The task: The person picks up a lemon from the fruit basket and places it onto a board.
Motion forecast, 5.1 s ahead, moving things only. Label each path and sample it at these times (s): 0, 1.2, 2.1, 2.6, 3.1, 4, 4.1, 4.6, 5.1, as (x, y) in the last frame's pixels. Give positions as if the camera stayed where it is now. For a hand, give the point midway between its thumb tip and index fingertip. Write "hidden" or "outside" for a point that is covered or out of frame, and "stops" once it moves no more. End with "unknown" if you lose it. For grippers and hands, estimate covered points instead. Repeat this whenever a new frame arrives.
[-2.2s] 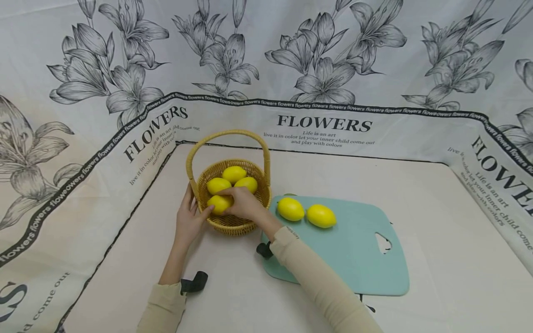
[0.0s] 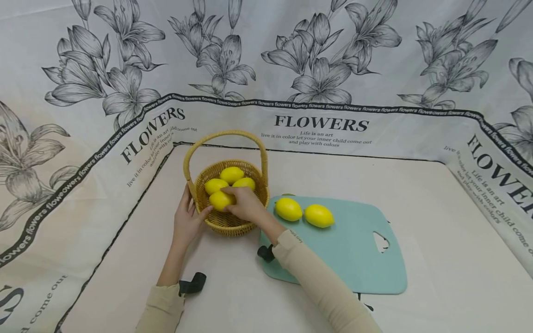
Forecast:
yellow lemon: (221, 201) (234, 196) (245, 198) (252, 200) (263, 203) (291, 208) (293, 208) (310, 212) (327, 217)
right hand: (231, 199) (243, 194) (255, 197) (263, 199) (273, 201) (301, 206) (305, 207) (320, 212) (338, 216)

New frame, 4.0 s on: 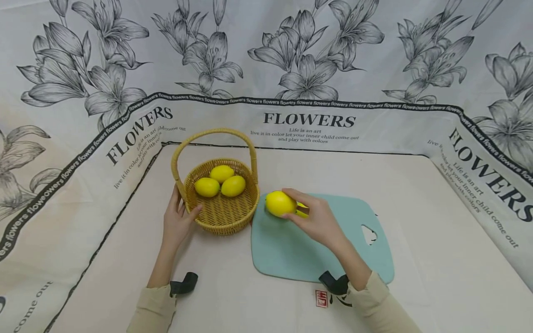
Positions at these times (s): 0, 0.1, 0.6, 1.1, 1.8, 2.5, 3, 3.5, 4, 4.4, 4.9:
yellow lemon: (280, 204) (282, 205) (299, 208) (316, 212) (341, 217) (340, 219) (338, 217) stops
right hand: (290, 203) (294, 203) (309, 207) (326, 211) (351, 217) (350, 217) (349, 214) (351, 215) (355, 212) (349, 207) (336, 204)

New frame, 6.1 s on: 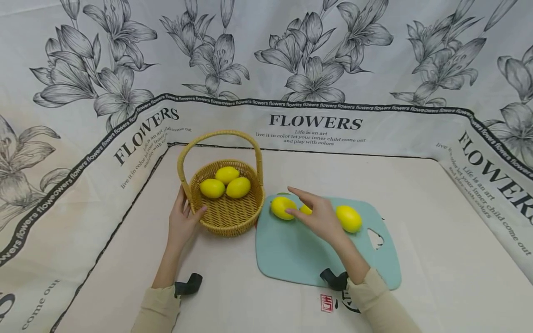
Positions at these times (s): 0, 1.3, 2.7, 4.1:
right hand: (295, 199) (247, 190) (239, 181) (241, 186)

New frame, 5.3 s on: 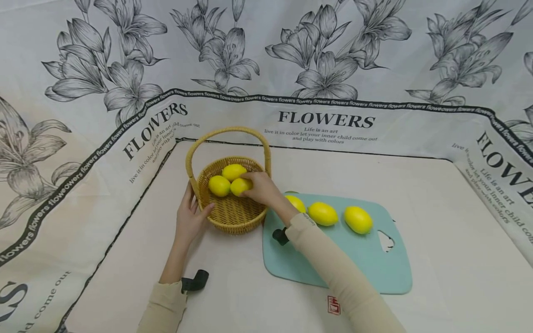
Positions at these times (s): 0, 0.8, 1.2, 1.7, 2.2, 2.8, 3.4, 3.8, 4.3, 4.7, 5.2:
yellow lemon: hidden (244, 186) (244, 187) (246, 190) (253, 193) (261, 197) (273, 204) (282, 211) (290, 217) (293, 225) (293, 232)

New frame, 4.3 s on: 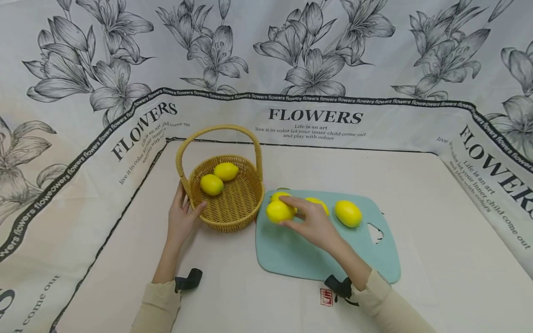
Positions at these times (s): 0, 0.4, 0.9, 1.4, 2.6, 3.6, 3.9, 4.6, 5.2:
yellow lemon: (280, 212) (283, 220) (283, 227) (283, 228) (282, 230) (283, 252) stops
right hand: (287, 211) (290, 218) (289, 225) (289, 226) (289, 225) (288, 220) (285, 218) (276, 210) (265, 204)

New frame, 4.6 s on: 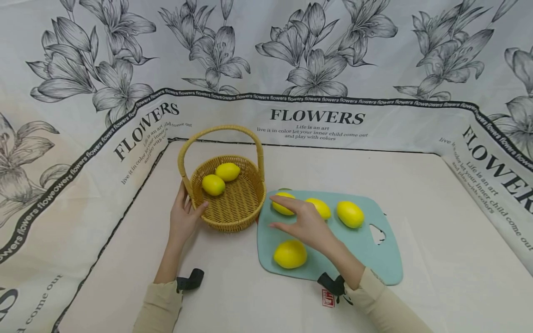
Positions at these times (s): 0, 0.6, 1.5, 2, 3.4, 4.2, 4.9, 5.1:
right hand: (278, 211) (267, 204) (249, 190) (237, 184) (213, 173) (208, 170) (211, 173) (211, 175)

